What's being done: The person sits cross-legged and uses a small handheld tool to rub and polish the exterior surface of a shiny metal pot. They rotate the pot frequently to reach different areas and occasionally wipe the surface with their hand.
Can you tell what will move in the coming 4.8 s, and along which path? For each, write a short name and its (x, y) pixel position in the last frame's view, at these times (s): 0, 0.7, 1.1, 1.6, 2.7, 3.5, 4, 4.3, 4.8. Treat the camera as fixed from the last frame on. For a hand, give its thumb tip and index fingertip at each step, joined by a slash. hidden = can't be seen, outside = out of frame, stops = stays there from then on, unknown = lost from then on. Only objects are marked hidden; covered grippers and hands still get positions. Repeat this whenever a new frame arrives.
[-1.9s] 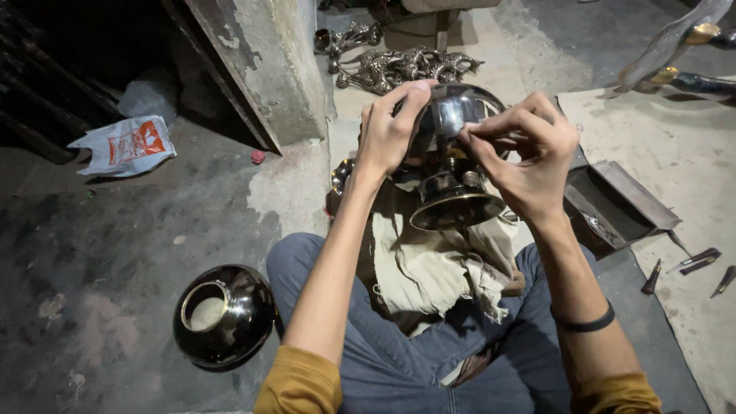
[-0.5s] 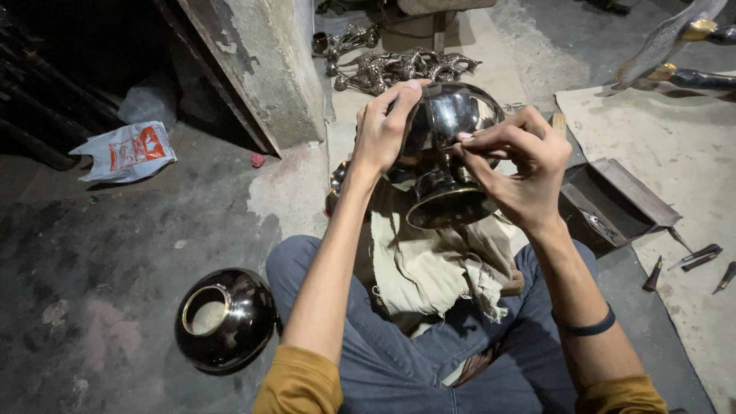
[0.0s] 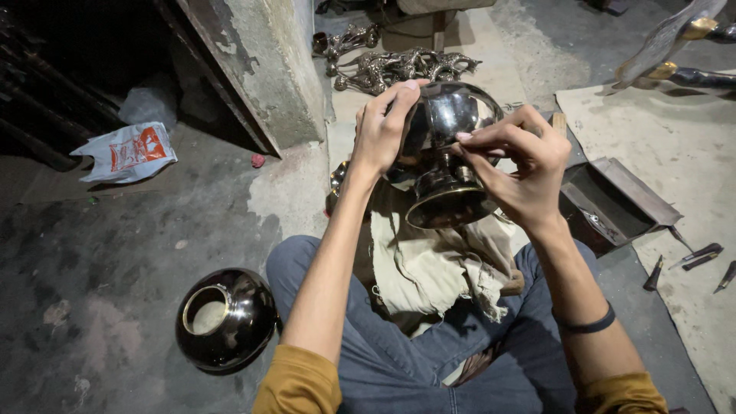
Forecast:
shiny black metal pot with pedestal base: (445, 138) (444, 137) (449, 147) (458, 198) (463, 243) (456, 247) stops
thin metal hand tool: (495, 151) (492, 153) (549, 165) (510, 264) hidden hidden hidden hidden hidden
left hand: (412, 87)/(425, 83) (410, 87)/(424, 84) (409, 100)/(422, 91) (394, 170)/(417, 153) (532, 332)/(530, 291) (366, 263)/(383, 202) (427, 288)/(433, 238) (367, 244)/(383, 206) (410, 282)/(416, 230)
right hand: (461, 148)/(470, 135) (461, 159)/(463, 144) (581, 158)/(574, 129) (513, 255)/(522, 222) (511, 315)/(539, 259) (551, 242)/(507, 233) (546, 223)/(509, 207) (544, 267)/(536, 245) (543, 248)/(515, 227)

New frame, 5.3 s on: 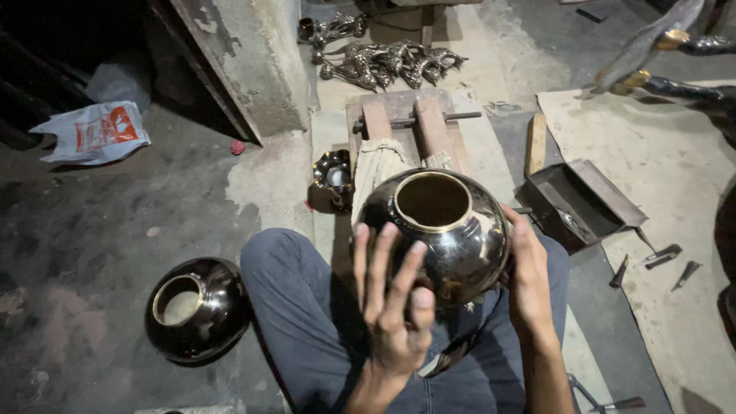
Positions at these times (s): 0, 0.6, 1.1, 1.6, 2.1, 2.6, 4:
shiny black metal pot with pedestal base: (435, 238) (435, 237) (433, 239) (430, 239) (431, 237) (431, 236) (446, 200)
left hand: (418, 293)/(418, 246) (400, 277)/(405, 226) (362, 247)/(378, 206) (426, 315)/(388, 265) (440, 286)/(428, 237) (473, 309)/(473, 266) (414, 215)/(412, 154)
right hand: (532, 223)/(499, 210) (528, 247)/(510, 226) (519, 250)/(488, 232) (521, 247)/(492, 224) (522, 246)/(492, 224) (522, 253)/(491, 229) (532, 179)/(486, 197)

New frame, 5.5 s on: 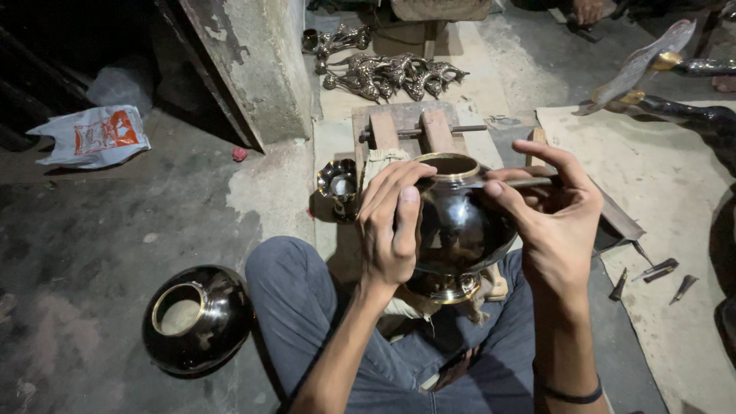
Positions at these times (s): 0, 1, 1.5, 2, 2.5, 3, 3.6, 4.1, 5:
thin metal hand tool: (520, 182) (518, 179) (512, 178) (507, 177) (507, 178) (508, 175) (548, 167) (517, 183) (509, 171)
left hand: (408, 188)/(428, 171) (411, 183)/(430, 162) (410, 184)/(430, 163) (407, 183)/(427, 163) (409, 187)/(429, 164) (407, 185)/(427, 163) (406, 184)/(427, 163) (404, 187)/(424, 167) (394, 184)/(429, 163)
right hand: (491, 185)/(522, 140) (485, 187)/(495, 172) (474, 177)/(482, 169) (472, 173)/(481, 167) (474, 175)/(481, 168) (474, 171)/(484, 165) (543, 165)/(544, 152) (481, 186)/(490, 171) (470, 170)/(478, 163)

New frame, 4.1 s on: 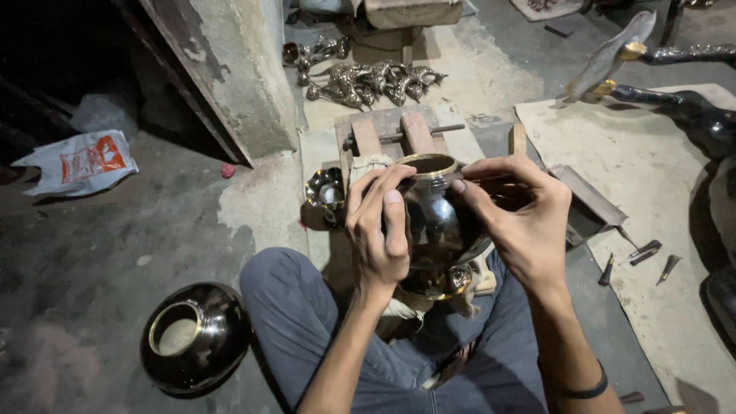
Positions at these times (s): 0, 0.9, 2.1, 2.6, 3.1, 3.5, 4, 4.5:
thin metal hand tool: (497, 179) (489, 168) (492, 175) (495, 178) (495, 182) (497, 186) (556, 172) (514, 171)
left hand: (390, 191)/(408, 171) (379, 189)/(412, 166) (384, 186)/(410, 166) (387, 188)/(411, 166) (387, 187)/(413, 167) (387, 187)/(411, 166) (386, 189)/(408, 168) (371, 189)/(400, 164)
right hand: (464, 185)/(471, 170) (452, 170)/(459, 162) (457, 181)/(460, 169) (459, 186)/(463, 173) (457, 192)/(466, 180) (458, 194)/(464, 182) (537, 167)/(549, 153) (503, 164)/(507, 156)

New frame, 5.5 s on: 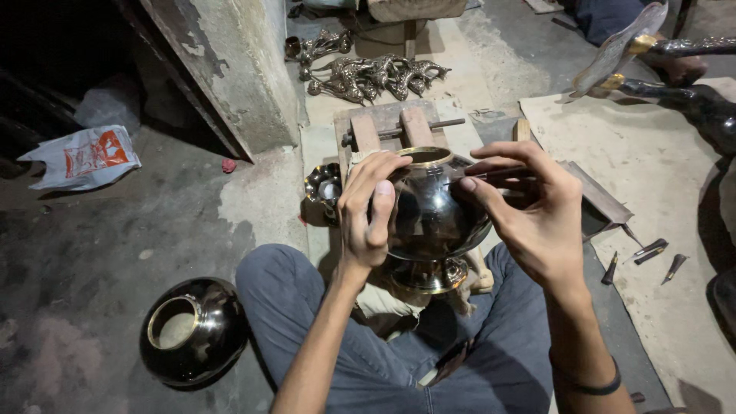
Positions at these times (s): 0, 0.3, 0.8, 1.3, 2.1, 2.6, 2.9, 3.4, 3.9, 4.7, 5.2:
shiny black metal pot with pedestal base: (431, 209) (429, 220) (433, 236) (432, 237) (430, 217) (433, 211) stops
thin metal hand tool: (506, 174) (544, 166) (505, 206) (507, 219) (489, 168) (495, 158) (492, 158) (492, 157) (492, 154) (494, 157) (498, 166)
left hand: (386, 188)/(403, 159) (378, 210)/(392, 178) (396, 249)/(409, 208) (396, 248)/(409, 208) (385, 204)/(401, 174) (394, 194)/(408, 164) stops
right hand: (471, 181)/(479, 152) (512, 177)/(506, 160) (471, 213)/(472, 190) (474, 227)/(474, 209) (457, 178)/(458, 164) (460, 167)/(467, 158) (460, 168)/(464, 160) (462, 169)/(467, 160) (459, 164)/(462, 155) (462, 167)/(465, 158) (466, 180)/(468, 169)

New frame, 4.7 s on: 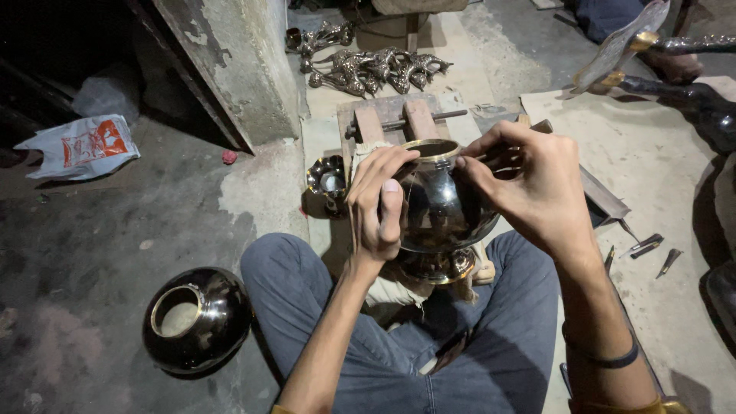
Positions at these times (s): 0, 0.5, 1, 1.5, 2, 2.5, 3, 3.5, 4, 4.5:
thin metal hand tool: (499, 148) (503, 157) (510, 171) (563, 174) (506, 178) (499, 170) (506, 175) (510, 184) (591, 163) (500, 156)
left hand: (396, 184)/(409, 153) (395, 186)/(408, 154) (393, 188)/(408, 155) (384, 186)/(401, 154) (385, 187)/(402, 154) (384, 184)/(402, 153) (387, 185)/(404, 153) (391, 185)/(404, 153) (382, 168)/(398, 144) (382, 159)/(399, 136)
right hand: (467, 158)/(470, 149) (471, 171)/(473, 160) (471, 182)/(478, 168) (539, 178)/(546, 158) (467, 182)/(471, 167) (465, 179)/(466, 162) (471, 183)/(471, 167) (470, 192)/(474, 179) (555, 161)/(566, 148) (467, 162)/(473, 136)

